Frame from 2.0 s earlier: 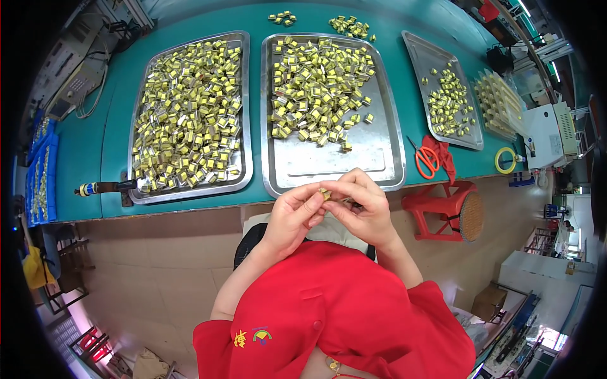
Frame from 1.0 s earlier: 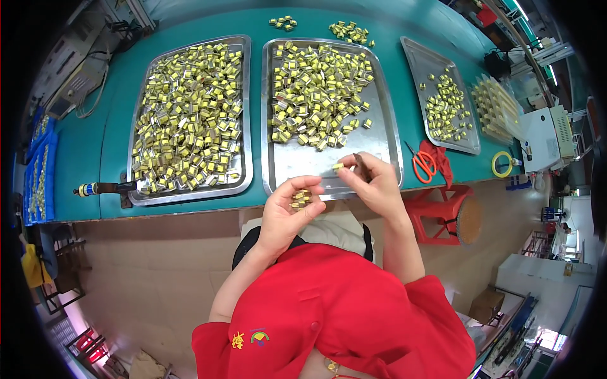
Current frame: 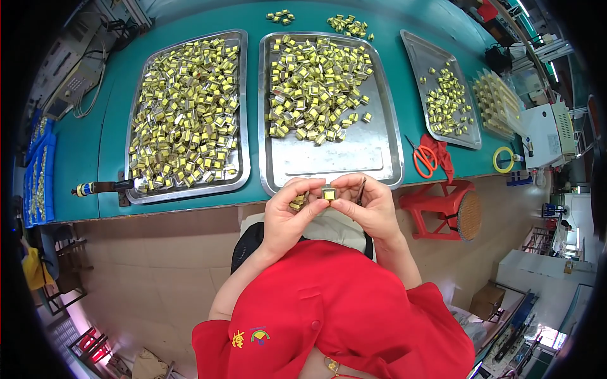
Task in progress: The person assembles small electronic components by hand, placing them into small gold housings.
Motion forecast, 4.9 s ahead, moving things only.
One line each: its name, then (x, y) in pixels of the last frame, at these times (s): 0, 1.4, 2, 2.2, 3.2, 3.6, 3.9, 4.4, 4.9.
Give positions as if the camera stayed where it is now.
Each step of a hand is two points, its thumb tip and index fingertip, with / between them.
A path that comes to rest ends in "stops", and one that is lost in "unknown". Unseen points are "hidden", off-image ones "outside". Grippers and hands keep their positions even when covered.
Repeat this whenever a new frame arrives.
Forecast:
thin metal tweezers: (361, 191) (345, 186) (347, 194) (349, 196) (353, 200) (354, 201) (353, 201) hidden hidden
handful of small yellow components: (297, 202) (296, 199) (295, 200) (297, 204) (305, 211) (309, 211) (309, 211) (313, 213) (288, 180)
small yellow component: (328, 194) (320, 190) (318, 195) (322, 200) (329, 208) (331, 209) (330, 209) (333, 211) hidden
left hand: (323, 204)/(322, 185) (326, 202)/(317, 180) (327, 203)/(311, 186) (332, 208)/(315, 192) (337, 217)/(322, 203) (341, 219)/(323, 206) (340, 221)/(322, 207) (341, 220)/(326, 204) (302, 170)/(305, 165)
right hand: (334, 203)/(333, 183) (331, 195)/(327, 176) (333, 198)/(327, 188) (335, 202)/(330, 193) (340, 207)/(333, 202) (341, 204)/(333, 202) (340, 205)/(333, 202) (338, 207)/(332, 202) (462, 116)/(459, 118)

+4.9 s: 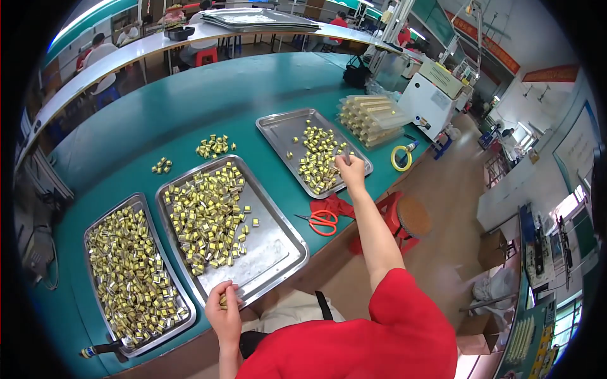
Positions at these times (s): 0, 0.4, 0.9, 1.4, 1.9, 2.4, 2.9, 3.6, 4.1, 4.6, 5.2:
thin metal tweezers: hidden hidden hidden (269, 280) (273, 283) (270, 292) (272, 286) (257, 292) (263, 271) (251, 239) (267, 271)
handful of small yellow components: (224, 300) (222, 299) (220, 298) (227, 301) (234, 304) hidden hidden hidden hidden (235, 311) (241, 307)
small yellow component: (255, 222) (255, 222) (248, 251) (243, 295) (246, 295) (247, 297) (247, 296) (251, 297) (247, 297) (245, 295) hidden
small yellow component: (240, 249) (240, 249) (240, 249) (240, 249) (240, 249) (240, 249) (240, 249) (240, 249) (240, 249) (243, 246) (253, 285)
left hand: (228, 289)/(229, 284) (217, 284)/(224, 279) (228, 287)/(229, 275) (234, 298)/(240, 287) (238, 298)/(241, 287) (240, 299)/(247, 288) (240, 299)/(251, 288) (248, 301)/(251, 289) (244, 301)/(248, 289) (250, 302)/(244, 286) (238, 295)/(243, 291)
right hand: (337, 158)/(337, 161) (293, 198)/(293, 194) (258, 256)/(250, 245) (257, 298)/(245, 285) (256, 298)/(249, 288) (254, 300)/(243, 288) (256, 299)/(247, 287) (269, 290)/(252, 280) (270, 271)/(261, 262) (249, 254)/(252, 238) (258, 294)/(248, 278)

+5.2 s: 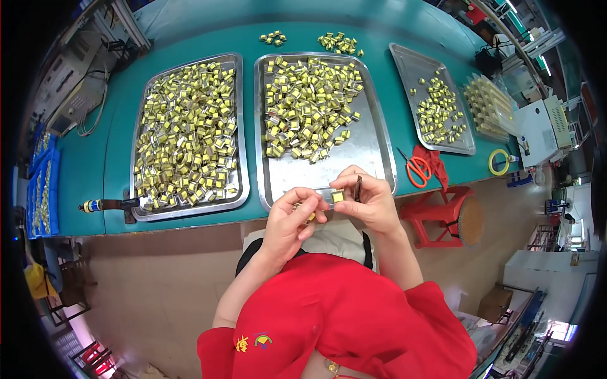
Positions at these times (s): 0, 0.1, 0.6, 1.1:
thin metal tweezers: (358, 189) (357, 192) (355, 196) (339, 204)
small yellow component: (338, 196) (337, 200) (334, 204) (325, 200)
left hand: (309, 198)/(317, 197) (317, 203)/(321, 197) (323, 209)/(323, 199) (318, 205)/(322, 193)

